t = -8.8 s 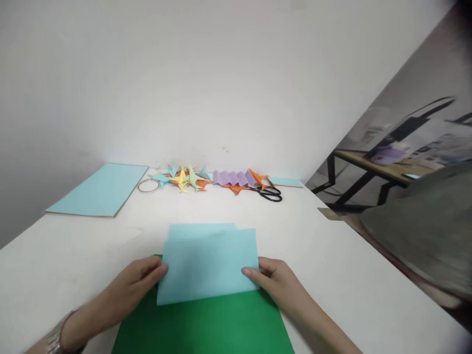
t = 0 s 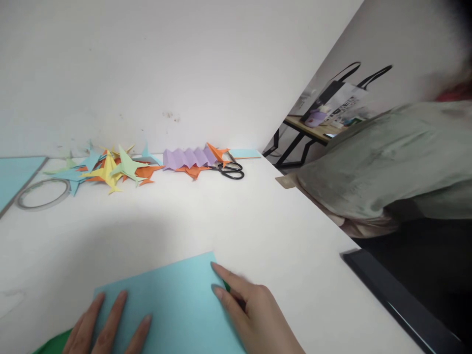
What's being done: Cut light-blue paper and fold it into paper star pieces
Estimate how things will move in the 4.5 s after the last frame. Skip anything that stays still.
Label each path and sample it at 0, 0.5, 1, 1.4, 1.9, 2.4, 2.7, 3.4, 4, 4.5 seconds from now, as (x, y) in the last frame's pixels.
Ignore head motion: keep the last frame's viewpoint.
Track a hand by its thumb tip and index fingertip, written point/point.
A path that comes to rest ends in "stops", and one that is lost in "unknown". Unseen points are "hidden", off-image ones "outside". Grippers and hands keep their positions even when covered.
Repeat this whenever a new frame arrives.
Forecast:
light-blue paper sheet: (168, 313) (169, 316) (168, 332) outside outside outside outside outside outside outside
right hand: (220, 285)/(211, 263) (218, 286)/(213, 262) (216, 288)/(212, 266) (199, 294)/(208, 277) (185, 328)/(206, 284) (186, 322)/(207, 280) (160, 335)/(185, 269) outside/(165, 303) outside/(178, 315) outside

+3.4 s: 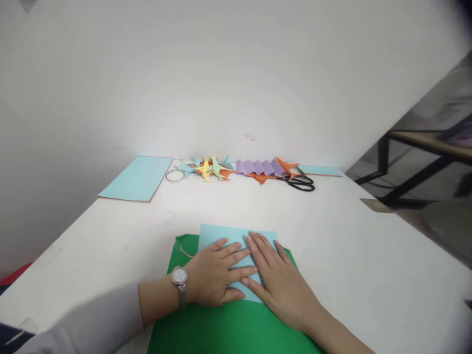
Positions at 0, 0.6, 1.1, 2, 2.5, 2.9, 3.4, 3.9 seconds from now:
light-blue paper sheet: (240, 261) (245, 262) (246, 266) (246, 266) (230, 229) (232, 222) (229, 217) (235, 211)
left hand: (246, 301)/(255, 270) outside/(266, 300) (199, 331)/(221, 296) (177, 316)/(199, 288) (233, 262)/(236, 243) (230, 245)/(236, 240) (214, 236)/(220, 234) (190, 218)/(200, 217)
right hand: (243, 277)/(245, 238) (254, 292)/(252, 248) (264, 324)/(250, 275) (305, 340)/(286, 319) (249, 254)/(238, 247) (243, 246)/(239, 246) (260, 245)/(256, 248) (276, 234)/(267, 240)

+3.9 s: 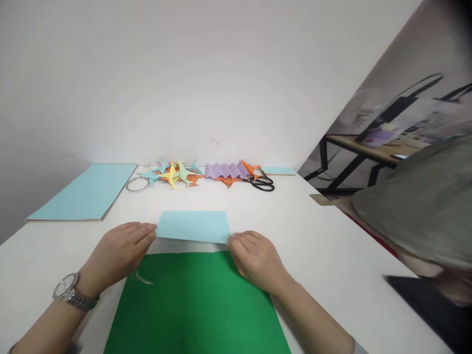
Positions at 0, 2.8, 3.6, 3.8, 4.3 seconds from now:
light-blue paper sheet: (193, 226) (204, 223) (204, 227) (198, 229) (196, 229)
right hand: (236, 245)/(229, 251) (229, 228)/(223, 245) (207, 268)/(216, 276) (216, 250)/(229, 270) (245, 220)/(251, 238)

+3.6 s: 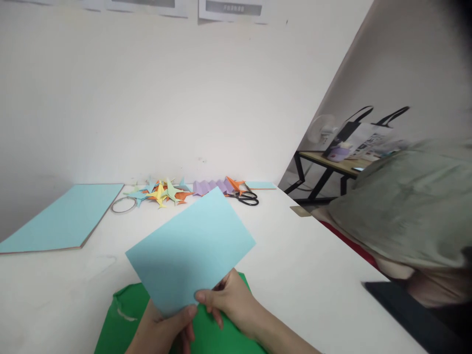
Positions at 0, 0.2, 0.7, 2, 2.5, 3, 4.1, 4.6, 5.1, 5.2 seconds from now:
light-blue paper sheet: (191, 249) (185, 251) (185, 250) (186, 273) (197, 261) (207, 256) (182, 270) (184, 269) (180, 274) (171, 273)
left hand: (199, 302)/(191, 332) (196, 299)/(188, 331) (195, 300)/(185, 328) (191, 288)/(185, 328) (173, 278)/(158, 297) (171, 276)/(157, 295) (178, 286)/(177, 292) (193, 312)/(186, 315) (191, 312)/(180, 335) (192, 313)/(182, 332)
right hand: (195, 294)/(205, 302) (205, 272)/(219, 294) (232, 238)/(239, 256) (195, 284)/(200, 312) (209, 266)/(220, 294) (217, 258)/(225, 281) (237, 236)/(242, 258) (209, 269)/(220, 282) (241, 232)/(238, 242) (229, 242)/(224, 247)

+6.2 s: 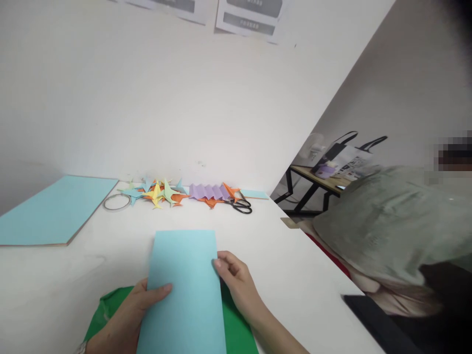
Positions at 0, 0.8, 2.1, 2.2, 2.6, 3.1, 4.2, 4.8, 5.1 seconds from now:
light-blue paper sheet: (184, 293) (177, 274) (149, 258) (147, 259) (147, 261) (148, 259) (155, 260) (160, 266) (165, 278)
black-handled scissors: (239, 205) (237, 210) (233, 298) (231, 298) (233, 301) (236, 305) (240, 302) stops
left hand: (175, 280)/(182, 275) (164, 262)/(178, 269) (142, 253)/(139, 241) (139, 252)/(136, 240) (138, 254)/(137, 243) (139, 255)/(138, 240) (149, 262)/(147, 243) (153, 263)/(153, 250) (152, 260)/(159, 257)
right hand: (216, 256)/(212, 259) (237, 215)/(238, 211) (239, 268)/(215, 304) (241, 266)/(219, 316) (245, 263)/(197, 275) (247, 263)/(194, 278) (247, 280)/(222, 329) (251, 304)/(206, 323) (244, 286)/(212, 340)

